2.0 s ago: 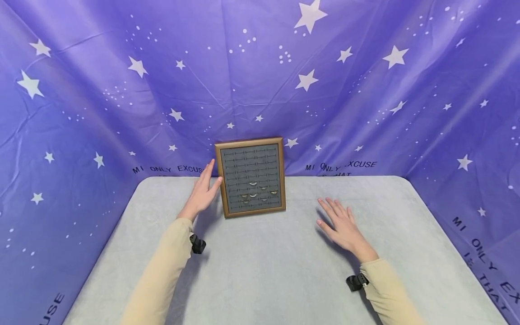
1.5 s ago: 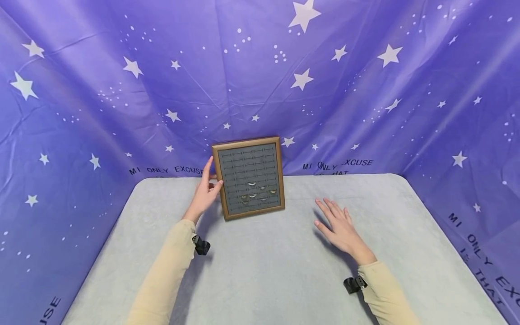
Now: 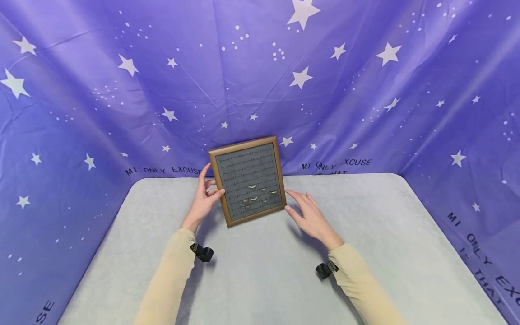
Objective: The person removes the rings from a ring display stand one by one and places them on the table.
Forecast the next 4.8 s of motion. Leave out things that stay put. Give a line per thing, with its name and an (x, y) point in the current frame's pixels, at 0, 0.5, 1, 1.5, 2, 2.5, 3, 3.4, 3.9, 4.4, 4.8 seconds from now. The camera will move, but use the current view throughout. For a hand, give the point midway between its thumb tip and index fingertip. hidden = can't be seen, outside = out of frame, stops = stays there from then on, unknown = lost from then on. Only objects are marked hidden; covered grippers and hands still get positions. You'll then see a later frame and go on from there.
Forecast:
silver ring: (252, 186) (252, 186) (252, 186) (252, 186) (251, 188) (252, 188) (256, 189) (265, 189) (275, 190) (285, 193) (294, 196)
right hand: (290, 199) (272, 192) (262, 190) (255, 190) (254, 190) (257, 191) (262, 191) (272, 192) (282, 190) (290, 194) (298, 198)

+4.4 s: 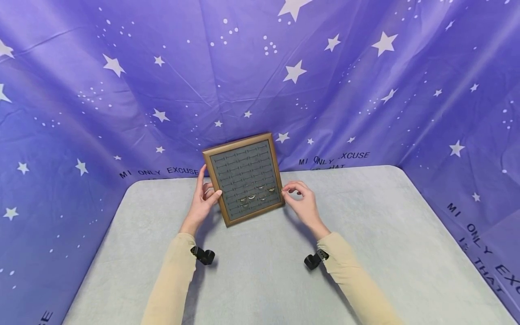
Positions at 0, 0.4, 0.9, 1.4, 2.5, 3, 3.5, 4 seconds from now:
silver ring: (282, 191) (292, 194) (305, 198) (313, 205) (318, 211) stops
right hand: (287, 192) (296, 196) (310, 200) (319, 205) (323, 210) (323, 209) (322, 209) (314, 208)

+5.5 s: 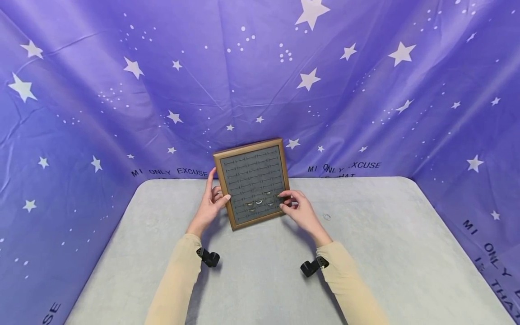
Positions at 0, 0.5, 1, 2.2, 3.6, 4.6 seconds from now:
thin metal ring: (268, 192) (268, 192) (268, 192) (269, 197) (289, 207) (312, 211)
right hand: (284, 202) (278, 196) (273, 195) (273, 200) (294, 206) (318, 215)

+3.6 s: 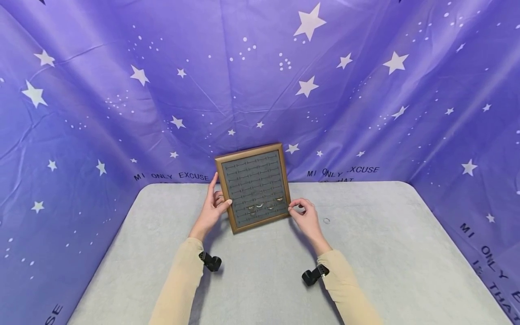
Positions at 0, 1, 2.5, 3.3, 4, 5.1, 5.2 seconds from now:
thin metal ring: (288, 209) (311, 214) (338, 219) stops
right hand: (294, 209) (317, 217) (344, 221) (346, 223) (342, 221) (318, 219) (315, 219)

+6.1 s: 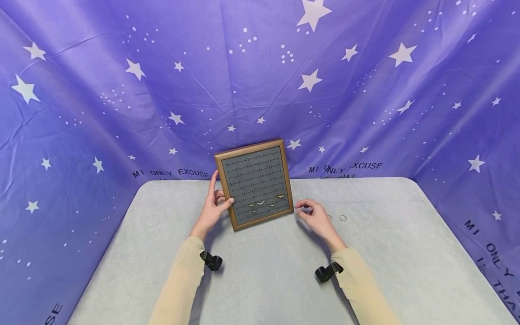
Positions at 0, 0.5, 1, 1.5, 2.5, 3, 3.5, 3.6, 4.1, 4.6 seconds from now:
right hand: (300, 211) (295, 206) (286, 206) (273, 205) (255, 207) (254, 210) (255, 210) (255, 210) (256, 211) (262, 211)

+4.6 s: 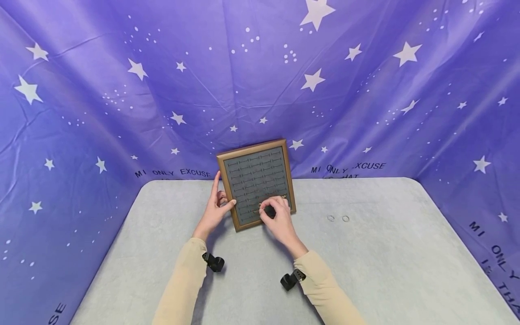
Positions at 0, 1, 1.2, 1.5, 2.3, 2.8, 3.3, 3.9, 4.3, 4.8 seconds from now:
gold ring: (260, 210) (277, 213) (281, 213) (289, 214) (309, 213) (324, 214) (342, 216) (354, 217) (358, 217) (358, 219)
right hand: (264, 211) (281, 215) (286, 215) (293, 216) (315, 216) (331, 217) (349, 218) (361, 219) stops

